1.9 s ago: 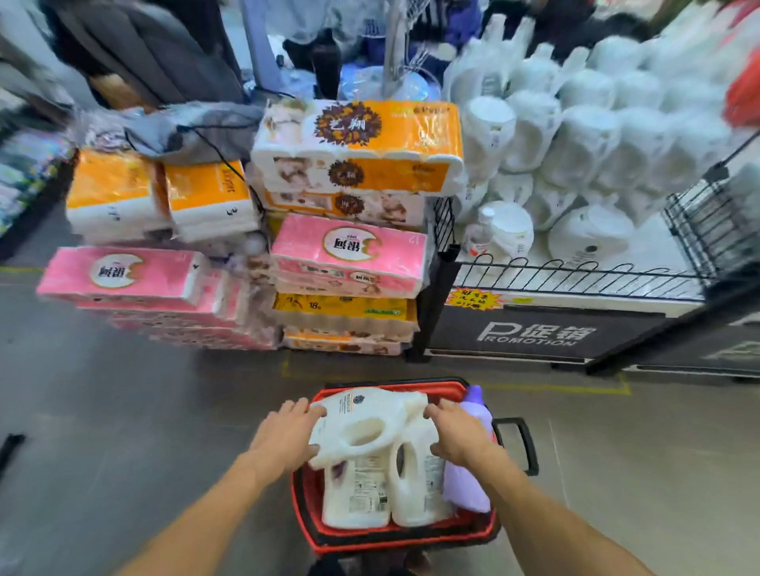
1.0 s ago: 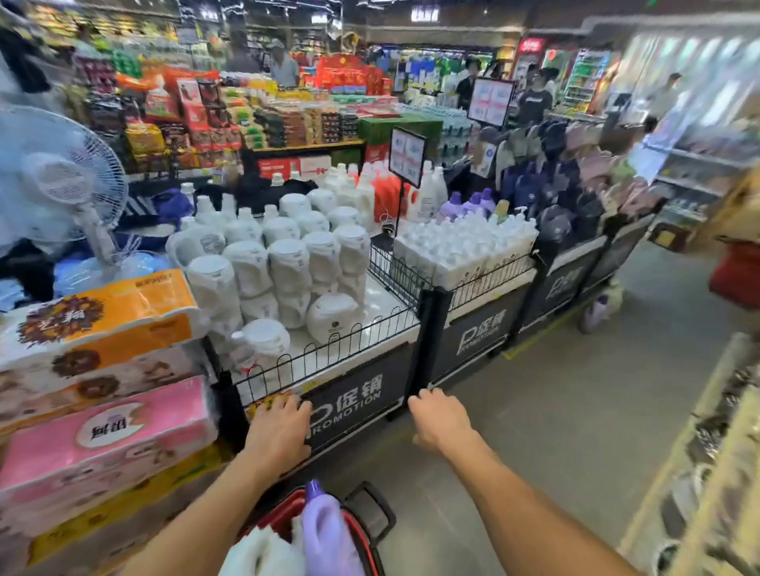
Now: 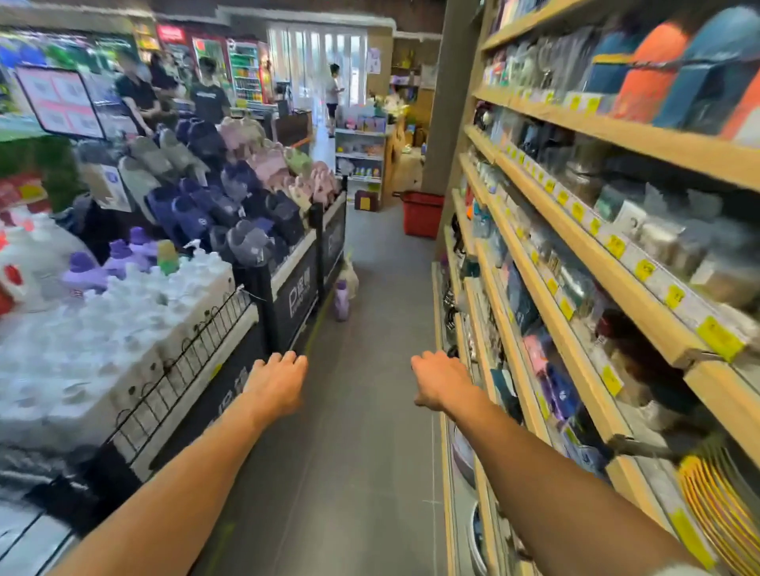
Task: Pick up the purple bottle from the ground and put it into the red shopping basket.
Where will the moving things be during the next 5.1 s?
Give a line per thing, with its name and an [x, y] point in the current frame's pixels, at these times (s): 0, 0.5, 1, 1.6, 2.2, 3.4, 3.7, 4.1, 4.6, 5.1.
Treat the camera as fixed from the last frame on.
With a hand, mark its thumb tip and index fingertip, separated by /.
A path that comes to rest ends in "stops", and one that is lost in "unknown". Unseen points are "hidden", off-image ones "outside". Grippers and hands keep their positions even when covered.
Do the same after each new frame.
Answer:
purple detergent bottle: [342, 302] [342, 302] [342, 302] [342, 302] [342, 302] [342, 302] [342, 302] [342, 302] [341, 299] [352, 286]
left hand: [300, 394]/[299, 369] [353, 302]/[351, 287] [353, 261]/[349, 249] [343, 232]/[341, 223] [349, 221]/[344, 216] [334, 237]/[325, 241] [348, 258]/[340, 265] [346, 287]/[336, 294] [348, 294]/[333, 297] [358, 278]/[346, 282]
right hand: [417, 397]/[418, 368] [428, 302]/[430, 288] [415, 260]/[416, 251] [392, 232]/[394, 224] [389, 214]/[388, 210] [350, 224]/[342, 228] [348, 245]/[342, 249] [346, 279]/[338, 281] [347, 288]/[338, 289] [354, 268]/[348, 272]

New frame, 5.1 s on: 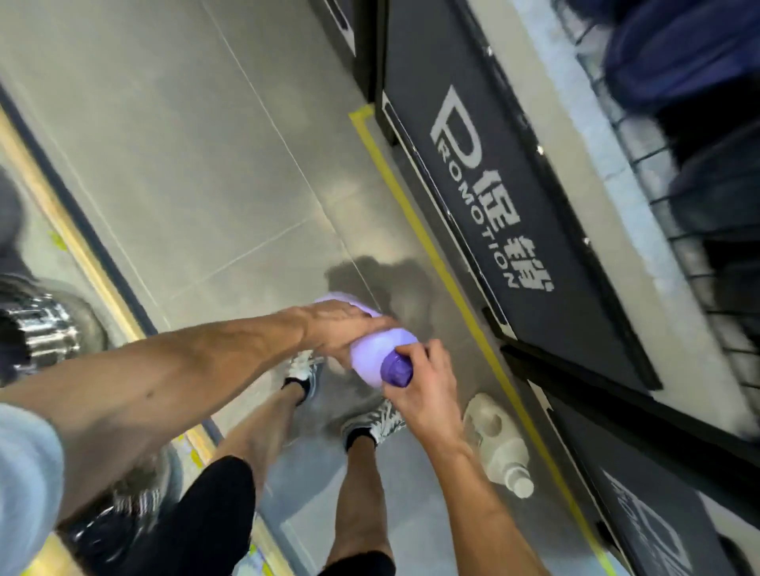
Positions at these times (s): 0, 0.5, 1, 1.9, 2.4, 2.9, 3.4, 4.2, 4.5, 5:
purple detergent bottle: [373, 347] outside hidden hidden hidden hidden hidden outside outside outside
left hand: [355, 369]/[388, 330] outside unknown

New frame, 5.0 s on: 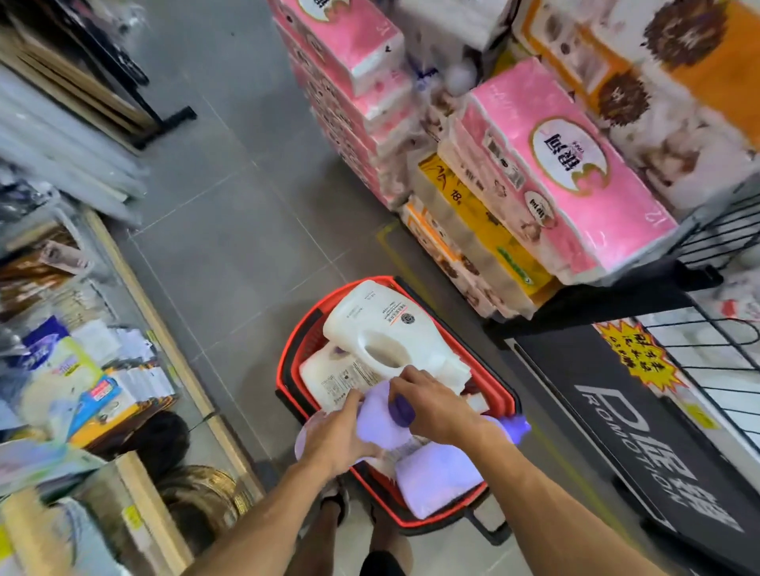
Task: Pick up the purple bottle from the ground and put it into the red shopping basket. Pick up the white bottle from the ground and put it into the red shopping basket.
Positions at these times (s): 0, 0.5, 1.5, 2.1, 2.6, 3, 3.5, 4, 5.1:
left hand: [386, 455]/[365, 405] [386, 430]/[368, 388] outside unknown
right hand: [420, 417]/[400, 401] [424, 400]/[406, 384] outside unknown

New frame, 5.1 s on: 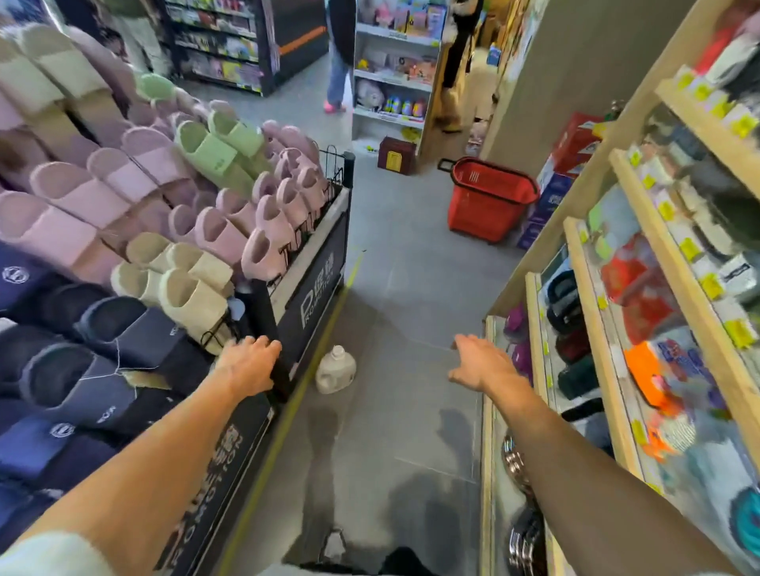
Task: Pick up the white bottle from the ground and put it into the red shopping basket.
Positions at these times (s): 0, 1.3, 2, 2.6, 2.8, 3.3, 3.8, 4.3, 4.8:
white detergent bottle: [336, 371] [329, 367] [334, 355] [297, 348] [271, 389] outside outside hidden hidden
left hand: [275, 383]/[276, 352] [333, 376]/[321, 358] [337, 360]/[325, 340] [318, 348]/[278, 328] [303, 385]/[240, 380] outside unknown
right hand: [449, 373]/[457, 348] [338, 366]/[331, 349] [346, 344]/[337, 330] [319, 311]/[290, 300] [287, 345]/[245, 337] outside unknown

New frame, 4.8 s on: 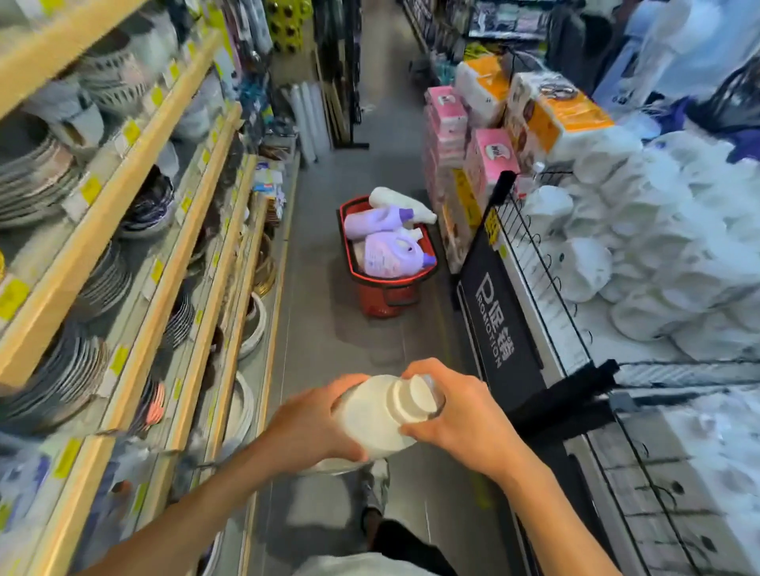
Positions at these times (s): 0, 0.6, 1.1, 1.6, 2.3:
white detergent bottle: [373, 419] [334, 224] [325, 152] [334, 138] [350, 159]
left hand: [367, 456]/[369, 375] [336, 249]/[334, 214] [320, 169]/[328, 144] [329, 151]/[337, 135] [351, 170]/[351, 156]
right hand: [408, 433]/[408, 380] [355, 217]/[352, 192] [340, 156]/[341, 139] [343, 142]/[345, 130] [361, 167]/[355, 155]

